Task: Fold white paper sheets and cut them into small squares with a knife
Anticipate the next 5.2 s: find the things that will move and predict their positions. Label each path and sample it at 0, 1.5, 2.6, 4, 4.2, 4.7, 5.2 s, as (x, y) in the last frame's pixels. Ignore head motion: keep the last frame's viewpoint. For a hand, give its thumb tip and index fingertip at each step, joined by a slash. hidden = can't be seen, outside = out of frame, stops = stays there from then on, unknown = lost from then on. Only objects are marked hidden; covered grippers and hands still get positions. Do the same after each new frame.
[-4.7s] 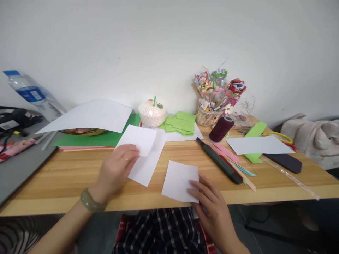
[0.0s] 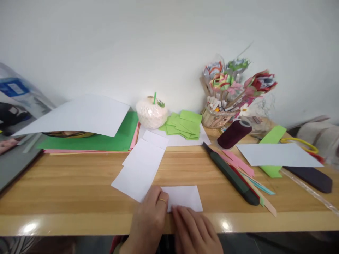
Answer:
white paper square: (181, 198) (171, 215) (178, 203) (177, 190) stops
dark green utility knife: (231, 174) (231, 174) (214, 157) (197, 227) (200, 228) (199, 224) (199, 224)
left hand: (164, 195)/(167, 203) (158, 241)/(168, 221) (177, 235)/(184, 212) (179, 205)/(179, 191) (182, 208)/(181, 194) (183, 208)/(181, 195) (179, 194)/(183, 176)
right hand: (184, 226)/(175, 209) (198, 239)/(192, 220) (218, 173)/(218, 161) outside/(208, 242) outside/(210, 242) outside/(209, 238) outside/(205, 233)

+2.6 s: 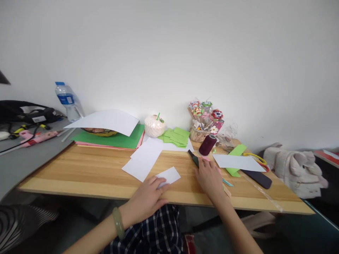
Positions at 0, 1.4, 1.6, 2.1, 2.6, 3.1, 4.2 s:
dark green utility knife: (195, 160) (179, 203) (180, 204) (180, 203) (180, 204) (182, 203) (181, 189)
left hand: (165, 198)/(171, 184) (168, 184)/(169, 178) (170, 186)/(170, 180) (171, 185)/(169, 180) (168, 180)/(172, 169) (169, 184)/(172, 168) (170, 184)/(172, 167)
right hand: (195, 167)/(196, 160) (192, 222)/(184, 203) (193, 221)/(185, 202) (192, 219)/(185, 201) (190, 218)/(183, 200) (192, 218)/(184, 200) (188, 199)/(183, 185)

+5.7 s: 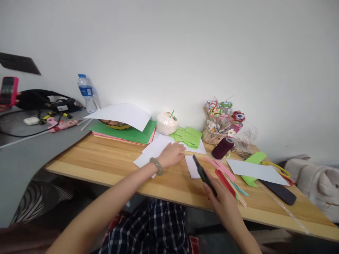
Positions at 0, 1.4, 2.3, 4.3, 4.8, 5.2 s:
white paper square: (159, 147) (164, 179) (170, 182) stops
dark green utility knife: (204, 177) (171, 144) stops
left hand: (186, 155)/(185, 148) (152, 165)/(155, 170) (160, 180)/(161, 182) (158, 175)/(160, 178) (168, 174)/(171, 177) (158, 189)/(166, 185)
right hand: (203, 185)/(201, 172) (177, 172)/(170, 163) (181, 187)/(180, 177) (181, 176)/(180, 186) (177, 181)/(177, 180) (168, 199)/(165, 188)

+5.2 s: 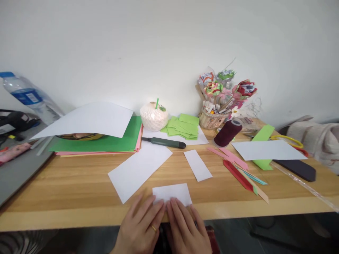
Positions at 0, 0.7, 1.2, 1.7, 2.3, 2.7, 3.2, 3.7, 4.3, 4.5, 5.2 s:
white paper square: (198, 165) (198, 165) (206, 151) (209, 158) stops
white paper square: (172, 195) (171, 197) (168, 186) (162, 186) (167, 184) stops
dark green utility knife: (165, 143) (165, 143) (165, 143) (160, 140) (200, 234) (191, 229) (192, 232) (192, 232) (192, 220) (190, 211) (182, 189)
left hand: (157, 218)/(166, 207) (149, 225)/(157, 216) (166, 236)/(171, 214) (156, 208)/(167, 194) (163, 204)/(167, 196) (164, 203)/(163, 198) (166, 198)/(164, 193) (168, 197)/(172, 179) (167, 197)/(172, 180) (166, 198)/(171, 179) (167, 196)/(169, 173)
right hand: (174, 222)/(167, 206) (202, 228)/(187, 210) (200, 177)/(200, 164) (163, 146)/(164, 138) outside/(214, 244) outside/(200, 233) outside/(201, 234) outside/(200, 233) (210, 241)/(195, 215) (207, 233)/(192, 207) (193, 206)/(185, 185)

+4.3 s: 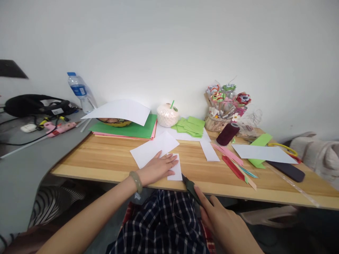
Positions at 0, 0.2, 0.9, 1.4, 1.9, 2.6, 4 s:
white paper square: (175, 167) (175, 167) (175, 167) (176, 179) (217, 151) (211, 149) (211, 149)
long white paper sheet: (154, 148) (154, 148) (154, 148) (154, 148) (154, 148) (165, 173) (177, 164)
dark green utility knife: (192, 190) (191, 185) (186, 169) (209, 166) (203, 159) (195, 150) (186, 138)
left hand: (175, 173)/(179, 163) (174, 174)/(178, 162) (174, 174)/(177, 157) (178, 202)/(180, 174) (209, 157)/(215, 151) (176, 193)/(180, 187) (168, 169)/(170, 160)
right hand: (205, 206)/(196, 186) (203, 201)/(194, 182) (194, 181)/(189, 167) (212, 176)/(209, 161) unknown

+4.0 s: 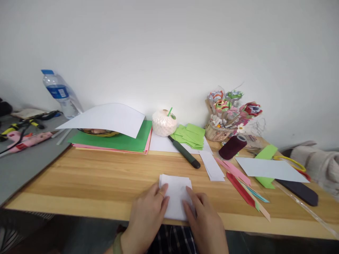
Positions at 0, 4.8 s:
long white paper sheet: (176, 197) (172, 187)
left hand: (163, 196)/(166, 182) (158, 185)/(163, 174)

